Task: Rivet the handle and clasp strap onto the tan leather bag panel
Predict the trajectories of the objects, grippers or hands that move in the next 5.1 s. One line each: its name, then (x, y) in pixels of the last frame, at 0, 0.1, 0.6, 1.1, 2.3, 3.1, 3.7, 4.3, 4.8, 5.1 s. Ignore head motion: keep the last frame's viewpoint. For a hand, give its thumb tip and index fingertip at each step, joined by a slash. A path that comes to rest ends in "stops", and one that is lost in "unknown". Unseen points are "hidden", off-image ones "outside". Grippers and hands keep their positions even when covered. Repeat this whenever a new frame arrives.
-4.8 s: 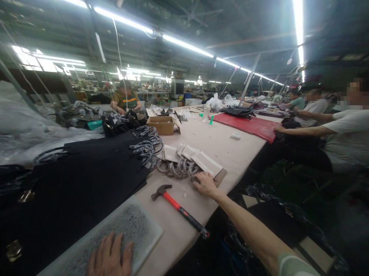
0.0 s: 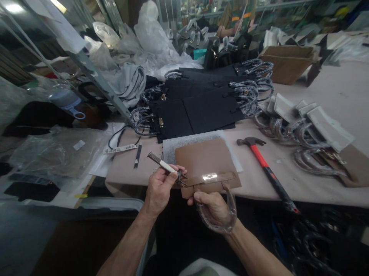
tan leather bag panel with handle: (206, 167) (207, 168) (204, 171) (203, 172) (197, 174) (197, 175) (200, 174) (204, 176) (205, 177) (207, 179)
two-pronged metal punch tool: (167, 166) (167, 168) (168, 189) (171, 204) (159, 231) (156, 231) (162, 231) (171, 231) (159, 211) (166, 190)
left hand: (177, 171)/(177, 170) (176, 174)/(177, 172) (177, 191)/(178, 186) (179, 199)/(181, 191) (176, 214)/(177, 207) (175, 215)/(177, 209) (178, 211)/(178, 205) (183, 211)/(185, 206) (173, 204)/(174, 198) (176, 189)/(179, 185)
right hand: (195, 193)/(191, 200) (197, 196)/(193, 204) (196, 201)/(194, 208) (193, 201)/(193, 210) (192, 208)/(193, 216) (189, 210)/(191, 217) (190, 207)/(192, 214) (191, 200)/(189, 194) (196, 203)/(190, 188) (197, 206)/(192, 184)

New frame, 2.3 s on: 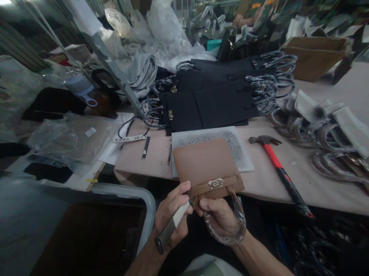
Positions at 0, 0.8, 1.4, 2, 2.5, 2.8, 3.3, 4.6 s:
tan leather bag panel with handle: (208, 169) (207, 170) (211, 169) (216, 171) (218, 172) (221, 174) (219, 174) hidden
two-pronged metal punch tool: (175, 220) (174, 218) (178, 220) (185, 219) (168, 195) (174, 174) (173, 182) (182, 175)
left hand: (185, 206)/(188, 199) (185, 207)/(187, 201) (187, 204)/(189, 198) (193, 204)/(196, 200) (184, 196)/(185, 190) (188, 182)/(190, 177) (184, 188)/(186, 183) (191, 184)/(194, 180)
right hand: (202, 202)/(203, 210) (199, 203)/(200, 211) (199, 201)/(201, 208) (202, 194)/(198, 188) (207, 197)/(201, 182) (209, 201)/(203, 178) (206, 200)/(201, 181) unknown

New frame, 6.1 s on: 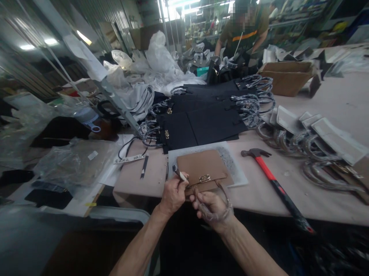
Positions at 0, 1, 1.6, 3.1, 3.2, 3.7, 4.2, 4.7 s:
tan leather bag panel with handle: hidden (202, 170) (202, 170) (202, 170) (201, 170) (202, 169) (192, 178) (191, 179)
two-pronged metal punch tool: (182, 176) (186, 180) (189, 177) (187, 179) (188, 179) (192, 185) (197, 169) (184, 173)
left hand: (185, 181)/(188, 177) (189, 184)/(192, 180) (189, 183)/(193, 181) (189, 184)/(192, 179) (190, 185)/(194, 180) (190, 184)/(191, 179) (205, 175)/(206, 173) (193, 179)/(194, 176)

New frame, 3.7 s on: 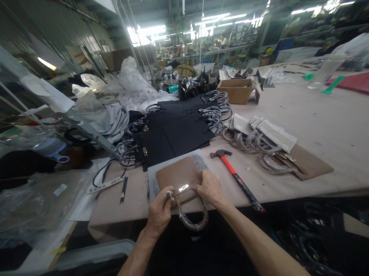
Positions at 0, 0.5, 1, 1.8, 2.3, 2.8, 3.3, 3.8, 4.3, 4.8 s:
tan leather bag panel with handle: (179, 179) (169, 189) (166, 191) (156, 203) (157, 200) (158, 200) (160, 200) (159, 199) (156, 190) (154, 193)
two-pronged metal punch tool: (170, 196) (171, 181) (157, 188) (146, 197) (148, 194) (151, 193) (152, 194) (155, 193) (157, 179) (163, 189)
left hand: (167, 196)/(169, 191) (179, 184)/(181, 182) (167, 190)/(169, 188) (159, 201)/(162, 198) (160, 199)/(163, 196) (161, 198)/(164, 195) (162, 199)/(165, 196) (164, 198)/(167, 194) (164, 186)/(166, 183) (168, 193)/(171, 191)
right hand: (197, 185)/(200, 178) (186, 199)/(190, 188) (176, 211)/(174, 204) (173, 217)/(169, 216) (173, 214)/(169, 212) (173, 213)/(169, 213) (174, 214)/(173, 221) (174, 210)/(172, 214) (168, 198)/(171, 201) (179, 205)/(178, 209)

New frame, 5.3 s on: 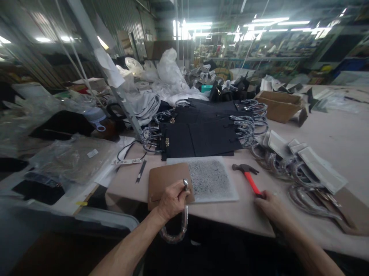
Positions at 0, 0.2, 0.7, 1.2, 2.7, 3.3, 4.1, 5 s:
tan leather bag panel with handle: (170, 185) (170, 185) (170, 185) (170, 185) (171, 186) (175, 186) (189, 182) (187, 181)
red and black claw hammer: (258, 196) (258, 196) (250, 180) (233, 198) (265, 197) stops
two-pronged metal punch tool: (186, 185) (186, 185) (187, 184) (186, 187) (145, 159) (147, 171) stops
left hand: (186, 190)/(189, 190) (186, 191)/(188, 192) (185, 191)/(189, 190) (186, 190)/(188, 191) (147, 166)/(146, 171) (170, 200)/(172, 201) (173, 194)/(183, 191) (172, 202)/(183, 199)
right hand: (256, 199)/(256, 198) (249, 187)/(252, 190) (243, 187)/(248, 197) (233, 196)/(242, 210) (190, 200)/(185, 189) (195, 196)/(193, 193) (204, 194)/(201, 196) (207, 195)/(202, 199)

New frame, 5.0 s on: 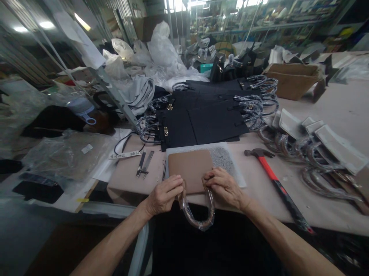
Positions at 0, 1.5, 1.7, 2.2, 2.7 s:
flat dark steel chisel: (141, 163) (135, 156) (145, 154) (182, 174) (183, 176)
left hand: (176, 193)/(187, 190) (138, 160)/(134, 161) (150, 157)/(145, 156) (185, 178)/(186, 174) (186, 179)/(188, 176)
right hand: (214, 185)/(208, 189) (207, 185)/(202, 177) stops

